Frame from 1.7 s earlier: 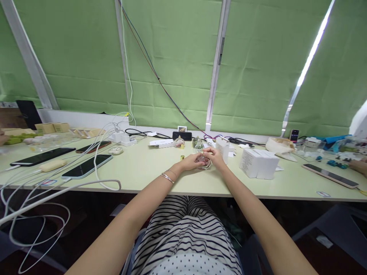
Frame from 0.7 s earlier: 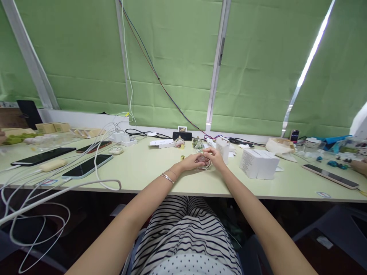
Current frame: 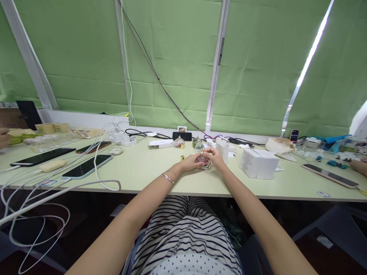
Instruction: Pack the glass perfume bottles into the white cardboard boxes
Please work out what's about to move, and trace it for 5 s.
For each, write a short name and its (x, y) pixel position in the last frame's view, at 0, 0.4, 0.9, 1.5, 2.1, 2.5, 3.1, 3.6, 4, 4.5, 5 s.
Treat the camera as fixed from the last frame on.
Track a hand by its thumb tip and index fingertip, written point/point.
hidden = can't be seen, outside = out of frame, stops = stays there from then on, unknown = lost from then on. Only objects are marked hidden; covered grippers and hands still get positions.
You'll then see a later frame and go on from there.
left hand: (205, 164)/(206, 157) (204, 164)/(206, 156) (204, 164)/(206, 155) (204, 164)/(206, 155) (205, 164)/(206, 156) (204, 164)/(206, 157) (204, 164)/(206, 157) (204, 163)/(205, 157) (190, 155)/(194, 151) (198, 150)/(193, 142) (201, 150)/(198, 147)
right hand: (204, 153)/(203, 152) (203, 153)/(203, 152) (203, 153)/(203, 153) (203, 153)/(203, 153) (203, 153)/(203, 152) (203, 153)/(203, 152) (203, 153)/(203, 153) (204, 154)/(202, 152) (204, 155)/(203, 149) (199, 163)/(201, 159) (198, 166)/(198, 160)

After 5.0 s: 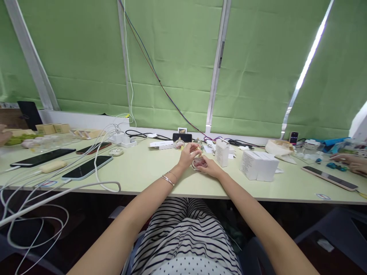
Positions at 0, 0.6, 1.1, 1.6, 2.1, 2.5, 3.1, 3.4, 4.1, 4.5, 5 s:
round pink glass perfume bottle: (198, 162) (201, 162) (201, 162) (197, 151) (203, 153) hidden hidden hidden hidden hidden hidden
white cardboard box with printed text: (222, 153) (223, 149) (217, 152) (210, 156) (207, 155) (202, 157) stops
left hand: (201, 151)/(198, 148) (203, 167)/(203, 149) (202, 167)/(204, 151) (201, 155)/(198, 147) (203, 157)/(202, 150) (200, 152)/(200, 143) (198, 152)/(196, 144) (198, 153)/(198, 144) (198, 154)/(199, 147) (196, 152)/(198, 146) (197, 148)/(194, 139)
right hand: (198, 168)/(198, 161) (218, 151)/(225, 144) (218, 160)/(216, 151) (215, 162)/(208, 155) (209, 161)/(206, 154) (203, 157)/(202, 152) (203, 158)/(207, 151) (204, 157)/(210, 148) (204, 157)/(210, 145) (205, 157)/(207, 148) (207, 156)/(208, 150)

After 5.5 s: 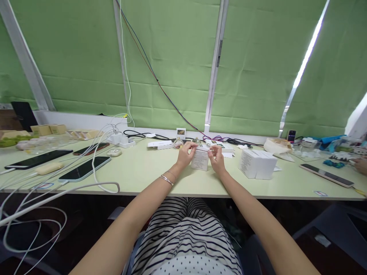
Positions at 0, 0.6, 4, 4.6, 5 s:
left hand: (195, 147)/(198, 147) (194, 149)/(199, 150) (171, 137)/(172, 136) stops
right hand: (209, 151)/(210, 148) (205, 154)/(205, 150) (186, 135)/(189, 136) (190, 135)/(189, 136) (191, 134)/(189, 135)

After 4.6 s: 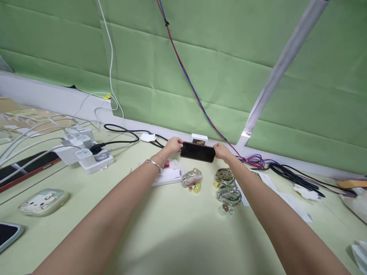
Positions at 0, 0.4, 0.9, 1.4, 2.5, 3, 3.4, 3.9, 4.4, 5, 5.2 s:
left hand: (183, 147)/(185, 145) (181, 146)/(185, 144) (180, 148)/(185, 143) (180, 146)/(185, 143) (181, 145)/(185, 141) (179, 140)/(179, 134) (186, 140)/(183, 140) (186, 123)/(190, 125) (210, 188)/(217, 179) (169, 201)/(172, 190) (184, 209)/(186, 200)
right hand: (214, 148)/(212, 148) (217, 148)/(213, 148) (216, 150)/(215, 147) (207, 148)/(208, 149) (223, 138)/(220, 133) unknown

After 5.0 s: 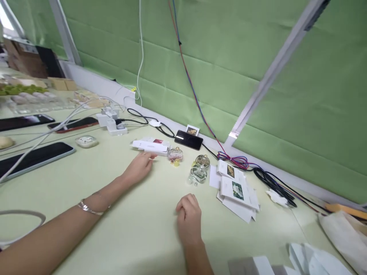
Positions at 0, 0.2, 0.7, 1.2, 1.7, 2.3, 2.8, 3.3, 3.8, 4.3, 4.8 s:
white box with pink picture: (152, 145) (152, 145) (152, 145) (152, 145) (152, 145) (154, 143) (153, 146) (161, 162) (172, 187) (170, 186) (173, 198)
left hand: (150, 160)/(156, 157) (159, 169)/(164, 167) (159, 179)/(165, 173) (162, 182)/(167, 172) (167, 175)/(168, 160) (140, 142)/(127, 137) (138, 147)/(136, 141) unknown
right hand: (186, 210)/(179, 213) (184, 214)/(178, 218) (186, 212)/(178, 219) (189, 209)/(181, 216) (189, 206)/(182, 211) (191, 205)/(185, 207) (189, 207)/(183, 207) (190, 198)/(187, 193) (194, 191)/(192, 190) (182, 202)/(187, 193) (187, 202)/(193, 194)

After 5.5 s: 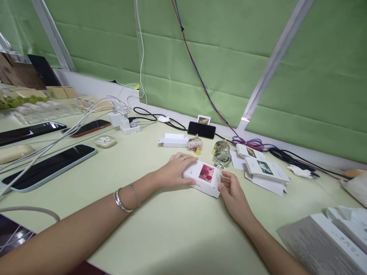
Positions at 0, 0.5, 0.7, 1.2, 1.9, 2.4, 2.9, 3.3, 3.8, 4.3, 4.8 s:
white box with pink picture: (204, 176) (203, 180) (204, 179) (205, 184) (199, 185) (201, 180) (200, 183) (199, 179) stops
left hand: (196, 184)/(199, 161) (196, 191)/(200, 162) (197, 191)/(200, 160) (190, 166)/(197, 167) (195, 173)/(197, 166) (195, 191)/(199, 166) (196, 196)/(200, 165) (196, 190)/(199, 164) stops
right hand: (221, 185)/(221, 174) (224, 192)/(221, 172) (227, 183)/(228, 171) (227, 176)/(230, 171) (209, 196)/(210, 179) (221, 183)/(218, 180) (221, 182)/(218, 180) (220, 195)/(213, 176) (219, 189)/(216, 175) (224, 196)/(217, 173) (216, 185)/(215, 177)

